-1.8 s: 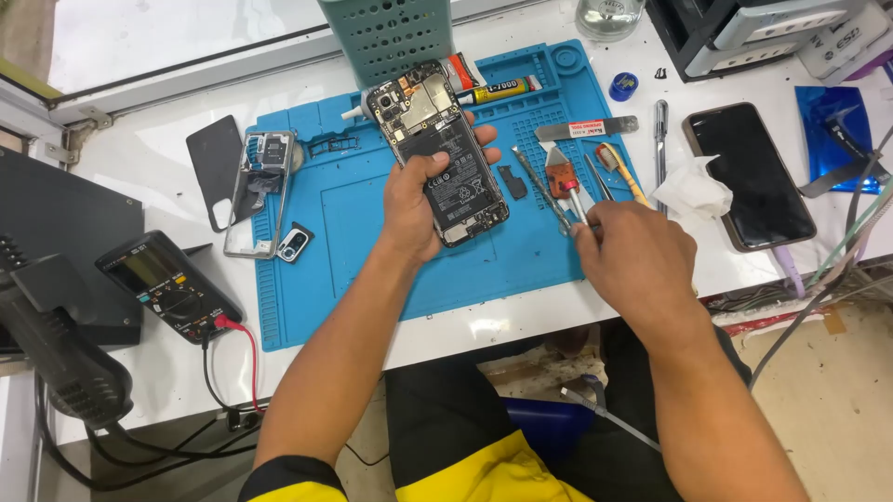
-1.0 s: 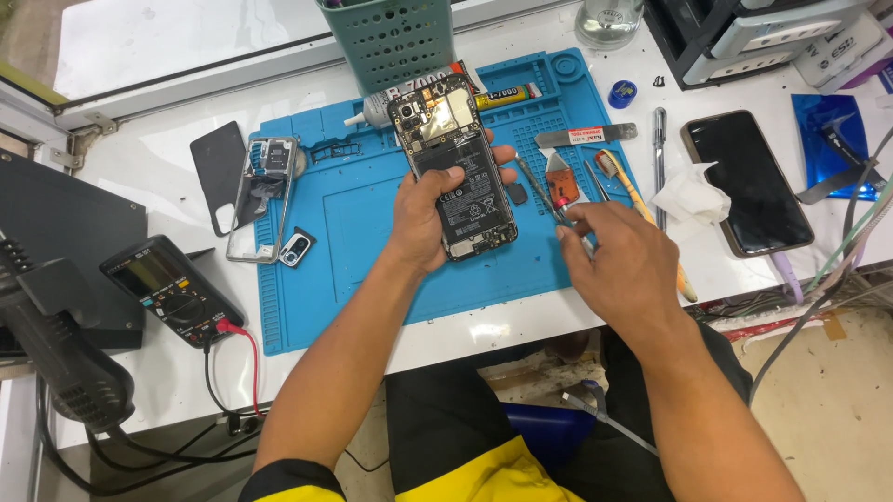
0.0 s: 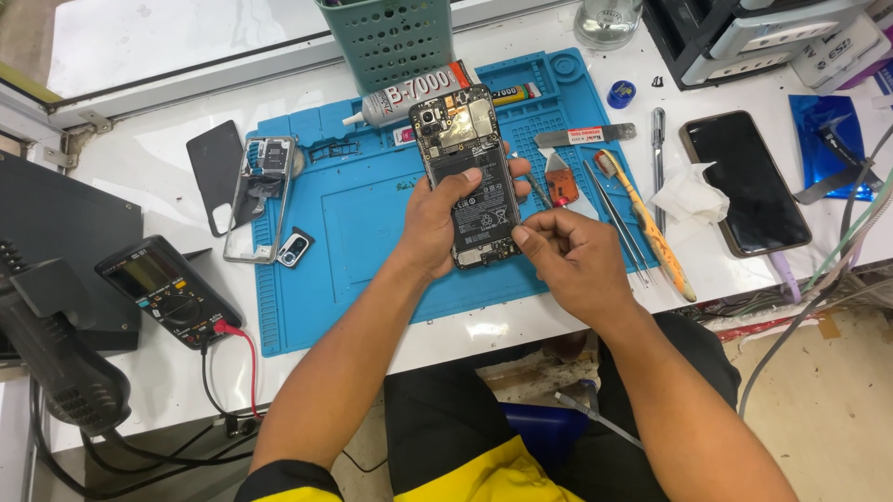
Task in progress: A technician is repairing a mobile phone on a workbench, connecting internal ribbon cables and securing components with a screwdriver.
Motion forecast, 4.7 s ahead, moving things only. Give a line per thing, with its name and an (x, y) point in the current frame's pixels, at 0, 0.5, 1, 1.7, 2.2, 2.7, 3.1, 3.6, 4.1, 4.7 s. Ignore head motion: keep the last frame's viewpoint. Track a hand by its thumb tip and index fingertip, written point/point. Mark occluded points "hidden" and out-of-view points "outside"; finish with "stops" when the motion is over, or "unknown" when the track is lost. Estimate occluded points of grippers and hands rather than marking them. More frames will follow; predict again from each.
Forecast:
opened phone with exposed battery: (467, 177) (472, 177) (480, 169) (486, 165) (486, 165) (491, 170) stops
left hand: (481, 174)/(507, 147) (484, 190)/(507, 149) (488, 193)/(494, 150) (514, 206)/(501, 154) (511, 203)/(503, 154) (510, 204)/(505, 158) (513, 208)/(501, 162) stops
right hand: (520, 231)/(521, 238) (534, 226)/(514, 232) (533, 231)/(509, 209) (535, 233)/(513, 208) (535, 232)/(511, 211) (535, 226)/(517, 215) (534, 227)/(520, 218) (539, 226)/(520, 221) stops

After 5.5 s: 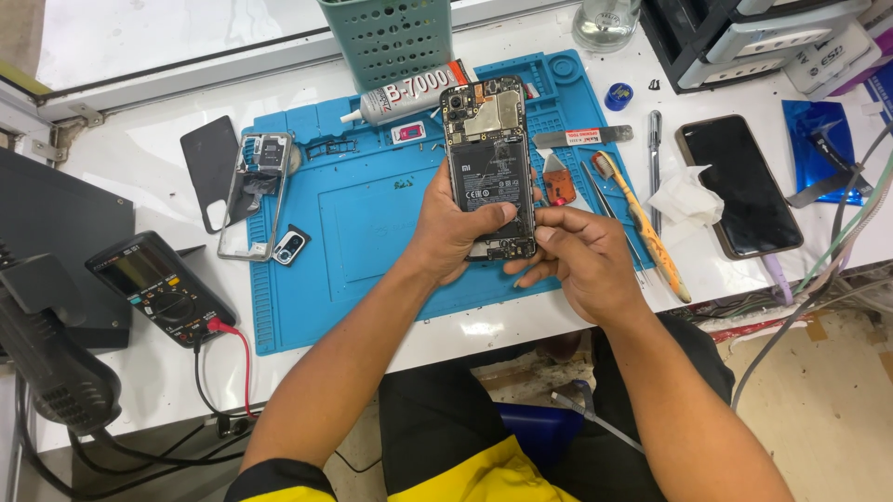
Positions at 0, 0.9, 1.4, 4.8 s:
opened phone with exposed battery: (488, 169) (474, 163) (476, 159) (459, 172)
left hand: (516, 213)/(498, 160) (500, 193)/(488, 150) (472, 192)/(479, 127) (470, 166)/(489, 142)
right hand: (542, 234)/(517, 221) (539, 239)/(519, 220) (478, 247)/(532, 174) unknown

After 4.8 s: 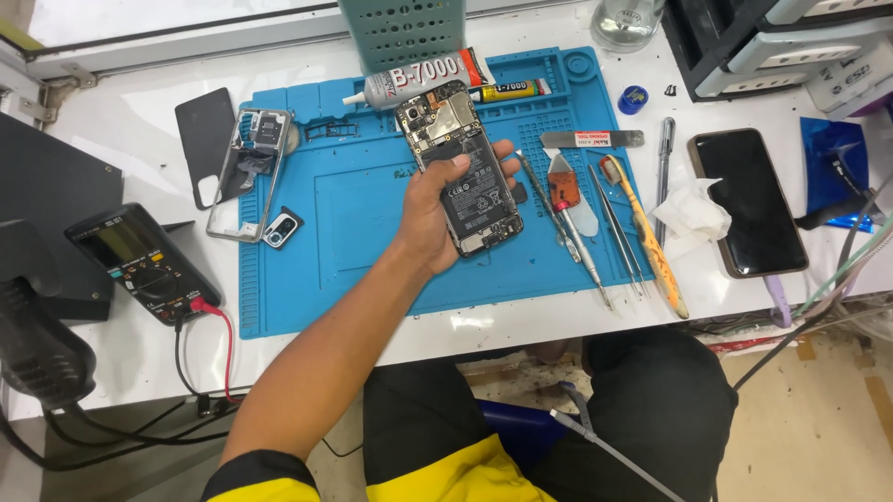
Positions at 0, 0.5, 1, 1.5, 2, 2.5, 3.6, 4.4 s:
opened phone with exposed battery: (459, 169) (470, 175) (479, 180) (484, 186) stops
left hand: (471, 164)/(492, 140) (489, 182)/(505, 146) (510, 210)/(518, 155) (508, 220)/(522, 162) (488, 211)/(527, 166) (496, 217)/(528, 170) (514, 222)/(527, 172) (512, 222)/(528, 175)

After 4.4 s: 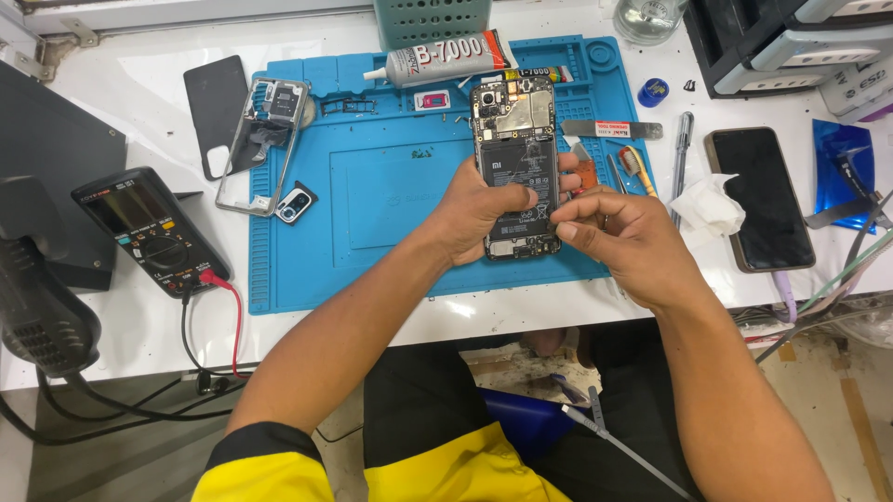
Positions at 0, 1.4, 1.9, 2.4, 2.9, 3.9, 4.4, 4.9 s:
right hand: (557, 227)/(554, 216) (552, 229)/(553, 209) (553, 232)/(563, 203) (556, 240)/(572, 209) (557, 225)/(571, 202) (557, 235)/(577, 175) (552, 234)/(570, 183) (560, 232)/(581, 180)

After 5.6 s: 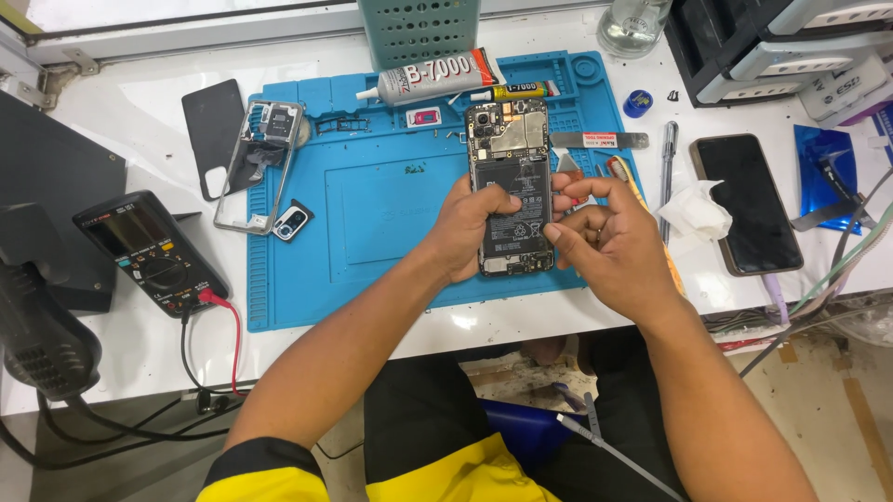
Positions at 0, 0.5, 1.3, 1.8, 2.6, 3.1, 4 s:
opened phone with exposed battery: (511, 187) (514, 189) (501, 170) (486, 195) (451, 246) stops
left hand: (523, 207)/(551, 172) (521, 206)/(552, 175) (511, 183)/(543, 155) (439, 112)/(486, 117) (398, 268)/(419, 191) (403, 271)/(419, 195) (377, 262)/(391, 186)
right hand: (553, 230)/(567, 194) (551, 235)/(567, 197) (486, 257)/(562, 161) (501, 277)/(547, 177) (490, 287)/(491, 212) (499, 287)/(491, 228) (492, 286)/(490, 240)

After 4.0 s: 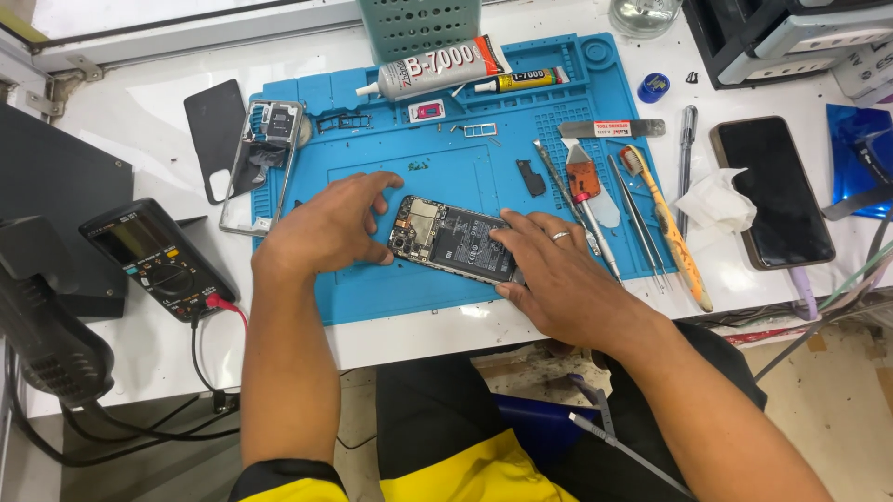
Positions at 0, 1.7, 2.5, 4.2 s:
black flat ribbon cable: (858, 201) (858, 201) (878, 208) outside
left hand: (381, 264)/(394, 185) (439, 189)/(428, 176) (438, 183)/(429, 175) (439, 179)/(432, 178)
right hand: (500, 287)/(496, 238) outside outside outside

